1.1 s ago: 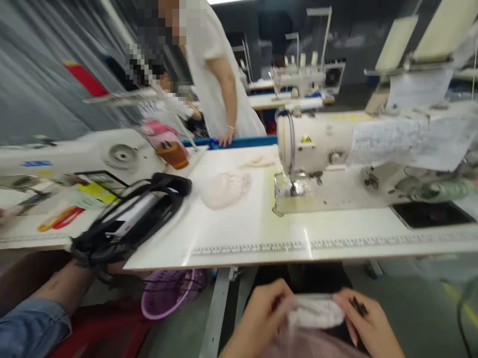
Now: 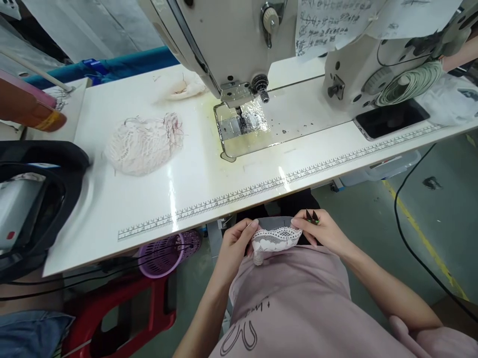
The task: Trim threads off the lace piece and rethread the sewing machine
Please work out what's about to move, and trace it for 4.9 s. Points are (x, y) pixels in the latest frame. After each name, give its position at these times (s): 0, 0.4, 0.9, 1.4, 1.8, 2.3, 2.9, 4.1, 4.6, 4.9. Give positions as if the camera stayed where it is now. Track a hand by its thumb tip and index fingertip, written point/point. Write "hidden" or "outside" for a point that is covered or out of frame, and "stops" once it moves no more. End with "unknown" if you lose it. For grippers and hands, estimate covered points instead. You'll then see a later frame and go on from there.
white lace piece: (274, 237) (277, 239) (278, 240) (270, 242) (270, 242) (272, 242) (272, 231) (268, 226) (271, 240) (269, 248)
black and green thread snips: (312, 218) (310, 219) (312, 216) (304, 235) (309, 229) (310, 233) (319, 226) (319, 224) (329, 221) (296, 220)
left hand: (258, 221)/(259, 237) (281, 239)/(278, 242) (275, 234)/(272, 241) (280, 235)/(283, 239) (278, 236)/(282, 234) (278, 236)/(279, 248) (278, 232)/(275, 245) (273, 228)/(271, 242) (286, 237)/(278, 233) (275, 239)/(272, 237)
right hand: (292, 220)/(294, 231) (291, 222)/(291, 231) (288, 219)/(290, 225) (284, 234)/(277, 231) (285, 232)/(282, 228) (287, 229)/(283, 229) (301, 222)/(302, 227) (297, 226)/(291, 241) (309, 223)/(303, 208) (278, 238)/(278, 233)

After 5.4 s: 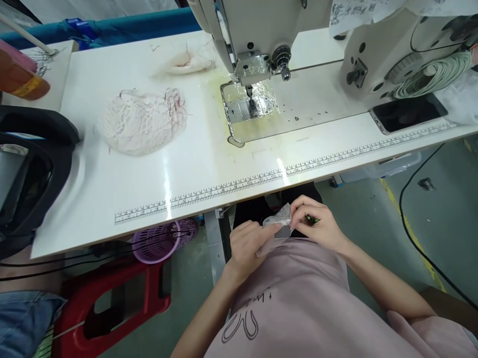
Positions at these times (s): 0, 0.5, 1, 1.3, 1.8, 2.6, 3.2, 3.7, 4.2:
white lace piece: (277, 225) (276, 231) (284, 235) (281, 230) (288, 233) (292, 236) (285, 232) (286, 238) (287, 239)
black and green thread snips: (311, 219) (309, 222) (309, 212) (316, 217) (312, 212) (326, 210) (318, 223) (318, 228) (324, 216)
left hand: (270, 232)/(280, 233) (276, 236)/(280, 245) (282, 237)/(284, 248) (282, 236)/(285, 247) (286, 234)/(286, 245) (280, 239)/(292, 250) (287, 236)/(293, 244) (288, 232)/(294, 223) (281, 228)/(289, 228)
right hand: (291, 222)/(291, 231) (285, 230)/(278, 224) (288, 229)/(289, 229) (290, 231)/(287, 226) (293, 227)/(296, 228) (306, 208)/(305, 212) (292, 230)/(293, 227) (299, 227)/(299, 230) (305, 214)/(304, 219)

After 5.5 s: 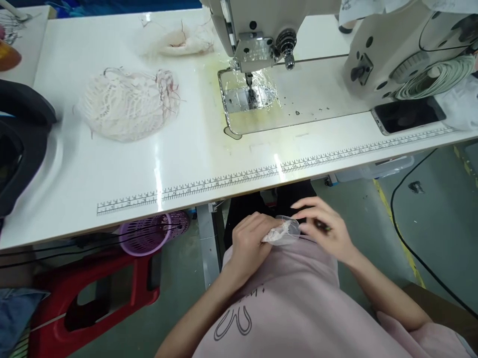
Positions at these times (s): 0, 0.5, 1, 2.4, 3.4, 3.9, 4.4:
white lace piece: (282, 232) (282, 232) (284, 231) (279, 225) (283, 224) (285, 224) (293, 226)
black and green thread snips: (322, 227) (313, 221) (320, 232) (318, 225) (315, 235) (317, 225) (319, 222)
left hand: (276, 227)/(285, 226) (273, 220)/(271, 223) (268, 215)/(273, 212) (285, 219)/(281, 214) (290, 218)/(287, 208) (289, 217)/(288, 204) (288, 218)/(294, 217)
right hand: (299, 224)/(294, 218) (296, 216)/(293, 224) (298, 226)/(298, 230) (293, 221)/(289, 221) (295, 222)/(290, 220) (298, 218)/(294, 221) (303, 216)/(299, 217)

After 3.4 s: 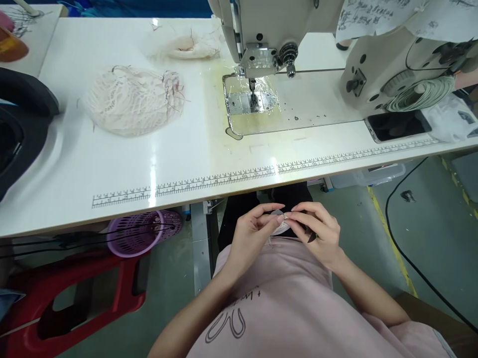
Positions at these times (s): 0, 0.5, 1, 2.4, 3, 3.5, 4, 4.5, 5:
white lace piece: (279, 223) (281, 223) (288, 225) (277, 225) (278, 225) (280, 232) (281, 230) (281, 228) (285, 229)
black and green thread snips: (310, 234) (312, 224) (314, 222) (316, 228) (314, 230) (315, 237) (316, 228) (315, 226) (319, 223)
left hand: (286, 216)/(283, 208) (285, 215)/(284, 204) (285, 217)/(290, 216) (286, 222)/(290, 215) (288, 222)/(288, 212) (292, 227)/(296, 215) (289, 224)/(293, 230) (288, 222)/(291, 231) (294, 224)/(288, 236)
right hand: (291, 221)/(286, 218) (294, 218)/(290, 220) (298, 215)/(295, 216) (301, 220)/(296, 221) (297, 222)/(290, 217) (303, 223)/(294, 223) (299, 220)/(295, 220) (294, 222)/(292, 223) (301, 216)/(300, 219)

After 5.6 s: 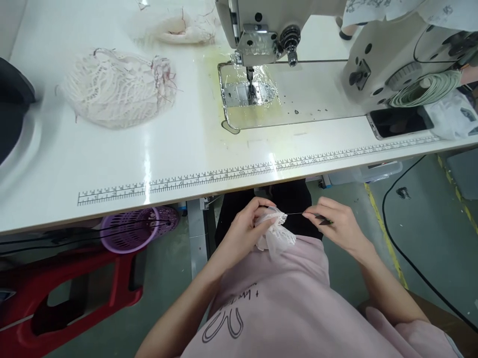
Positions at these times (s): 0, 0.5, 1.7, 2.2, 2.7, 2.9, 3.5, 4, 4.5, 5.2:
white lace piece: (275, 231) (281, 209) (285, 224) (289, 231) (286, 225) (285, 224) (288, 218) (291, 216) (283, 219) (288, 215)
black and green thread snips: (323, 220) (316, 216) (344, 198) (331, 200) (315, 214) (316, 214) (323, 202) (316, 205) (353, 202) (328, 203)
left hand: (279, 216)/(276, 208) (274, 211)/(282, 207) (288, 219)/(282, 229) (303, 222)/(303, 218) (292, 210)/(288, 219) (294, 206)/(290, 222) (297, 224)/(289, 219) (292, 215)/(287, 224) (290, 213)/(284, 214) (280, 207)/(272, 218)
right hand: (309, 216)/(304, 216) (309, 196)/(311, 206) (319, 194)/(317, 202) (310, 195)/(307, 202) (306, 208)/(301, 212) (294, 219)/(315, 223) (298, 203)/(316, 216) (298, 198)/(313, 214) (343, 195)/(341, 201) (305, 200)/(307, 208)

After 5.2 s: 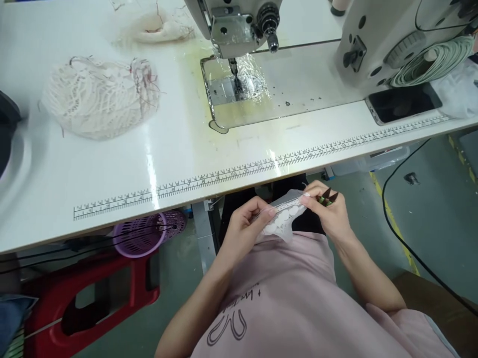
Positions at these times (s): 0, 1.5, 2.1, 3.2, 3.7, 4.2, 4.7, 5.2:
white lace piece: (285, 215) (285, 212) (286, 212) (287, 227) (286, 221) (282, 225) (281, 223) (271, 227)
black and green thread snips: (326, 199) (321, 212) (319, 208) (333, 184) (348, 204) (313, 209) (307, 202) (310, 217)
left hand: (275, 207)/(269, 219) (276, 217)/(289, 230) (278, 220)/(290, 232) (272, 230)/(273, 244) (276, 222)/(284, 212) (281, 219)/(281, 220) (279, 216)/(277, 227) (278, 214)/(281, 225)
right hand: (301, 198)/(304, 205) (295, 214)/(290, 207) (289, 213)/(289, 214) (318, 183)/(319, 185) (340, 201)/(335, 188) (291, 210)/(293, 220) (289, 203)/(289, 206) (283, 219)/(280, 217)

